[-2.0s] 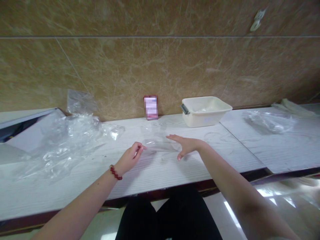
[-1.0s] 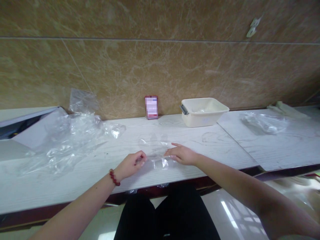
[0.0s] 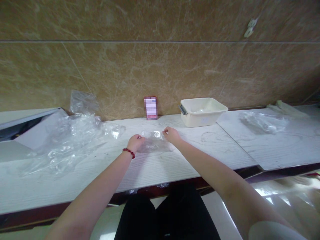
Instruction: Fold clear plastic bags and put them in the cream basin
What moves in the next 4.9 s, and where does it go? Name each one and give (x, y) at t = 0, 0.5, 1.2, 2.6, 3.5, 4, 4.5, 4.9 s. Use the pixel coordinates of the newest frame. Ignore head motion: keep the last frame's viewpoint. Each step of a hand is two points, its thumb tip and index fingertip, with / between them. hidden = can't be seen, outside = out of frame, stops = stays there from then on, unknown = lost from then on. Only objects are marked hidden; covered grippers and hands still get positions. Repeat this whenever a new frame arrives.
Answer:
left hand: (145, 139)/(144, 140) (144, 139)/(143, 136) (145, 144)/(136, 137) (134, 135)/(132, 132) (145, 136)/(145, 133) (156, 141)/(156, 135) (158, 142)/(157, 134) (160, 146)/(157, 134)
right hand: (163, 132)/(164, 133) (161, 132)/(163, 133) (161, 131)/(163, 131) (160, 130)/(162, 130) (160, 130)/(162, 130) (161, 130)/(161, 130) (162, 137)/(165, 133) (167, 142)/(166, 137)

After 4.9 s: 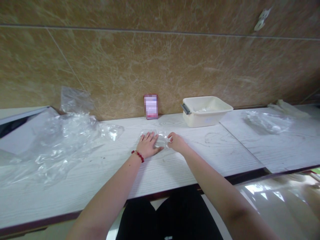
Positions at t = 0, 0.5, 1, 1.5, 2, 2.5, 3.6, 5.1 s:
clear plastic bag: (158, 141) (156, 141) (153, 141) (150, 140) (155, 140) (155, 140) (154, 140) (156, 136)
left hand: (162, 148)/(158, 135) (161, 150)/(157, 135) (146, 139)/(141, 134) (137, 140)/(138, 135) (160, 151)/(155, 138) (161, 153)/(156, 138) (147, 134)/(152, 131) (148, 133)/(148, 126)
right hand: (169, 143)/(168, 138) (160, 138)/(158, 132) (159, 139)/(160, 131) (158, 140)/(160, 131) (168, 146)/(167, 144) (168, 148)/(167, 149) (160, 136)/(159, 136) (165, 131)/(164, 131)

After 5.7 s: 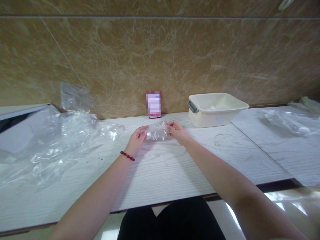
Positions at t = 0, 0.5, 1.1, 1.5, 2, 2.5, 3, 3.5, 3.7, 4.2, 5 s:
left hand: (147, 133)/(148, 127) (148, 133)/(149, 130) (146, 134)/(145, 127) (148, 134)/(147, 128) (151, 136)/(150, 128) (150, 136)/(151, 128) (152, 138)/(148, 125) (152, 136)/(146, 123) (152, 135)/(144, 122) (155, 137)/(145, 123) (155, 138)/(156, 134)
right hand: (166, 126)/(168, 126) (162, 132)/(162, 134) (162, 132)/(161, 136) (163, 133)/(164, 134) (164, 129)/(166, 131) (165, 131)/(162, 129) (163, 132)/(163, 125) (165, 128)/(166, 119) (169, 123)/(169, 122) (161, 131)/(162, 130) (161, 135)/(163, 134)

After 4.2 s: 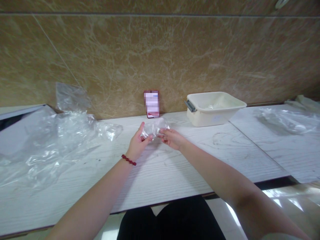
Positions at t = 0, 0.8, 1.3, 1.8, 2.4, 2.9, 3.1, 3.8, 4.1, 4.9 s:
clear plastic bag: (155, 129) (156, 137) (158, 134) (168, 117) (208, 95) (205, 103) (204, 105) (208, 104) stops
left hand: (153, 137)/(143, 123) (154, 138)/(155, 134) (155, 141)/(152, 127) (154, 138)/(153, 127) (154, 138)/(155, 130) (155, 138)/(155, 131) (154, 138)/(155, 131) (155, 139)/(156, 134) (154, 139)/(156, 135) (147, 137)/(149, 130)
right hand: (160, 131)/(161, 130) (159, 134)/(161, 134) (161, 131)/(165, 130) (174, 115)/(176, 115) (214, 94)/(214, 93) unknown

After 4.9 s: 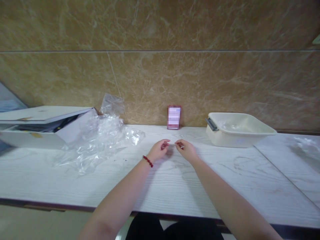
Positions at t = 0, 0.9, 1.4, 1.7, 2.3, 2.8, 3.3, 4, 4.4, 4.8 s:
clear plastic bag: (134, 136) (135, 136) (141, 141) (150, 144) (167, 156) (167, 155) (170, 152) (172, 150) (172, 132) (173, 116)
left hand: (168, 147)/(170, 141) (136, 136)/(136, 137) (139, 132)/(138, 139) (147, 132)/(144, 141) (167, 143)/(163, 150) (165, 145)/(164, 147) (166, 146)/(164, 148) (166, 132)/(164, 133) (165, 113)/(165, 114) (164, 106)/(163, 106)
right hand: (177, 145)/(175, 145) (178, 145)/(176, 145) (177, 145)/(176, 145) (173, 147)/(172, 143) (171, 147)/(171, 147) (179, 139)/(175, 143) (183, 136)/(181, 141) (179, 132)/(183, 132) (183, 117)/(184, 117) (189, 108)/(187, 107)

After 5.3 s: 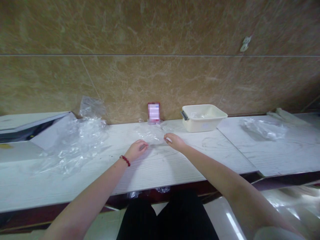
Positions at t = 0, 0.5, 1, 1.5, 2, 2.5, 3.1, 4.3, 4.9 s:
clear plastic bag: (153, 133) (156, 146) (155, 150) (155, 150) (158, 149) (157, 149) (154, 148) (154, 144) (154, 147)
left hand: (148, 147)/(149, 146) (146, 163)/(150, 162) (153, 147)/(155, 142) (153, 147)/(152, 139) (158, 138)/(159, 134) (153, 131)/(154, 127) (150, 166)/(147, 151) (138, 136)/(138, 137) (142, 140)/(139, 132)
right hand: (166, 140)/(164, 140) (169, 158)/(167, 159) (161, 141)/(157, 138) (155, 146)/(157, 137) unknown

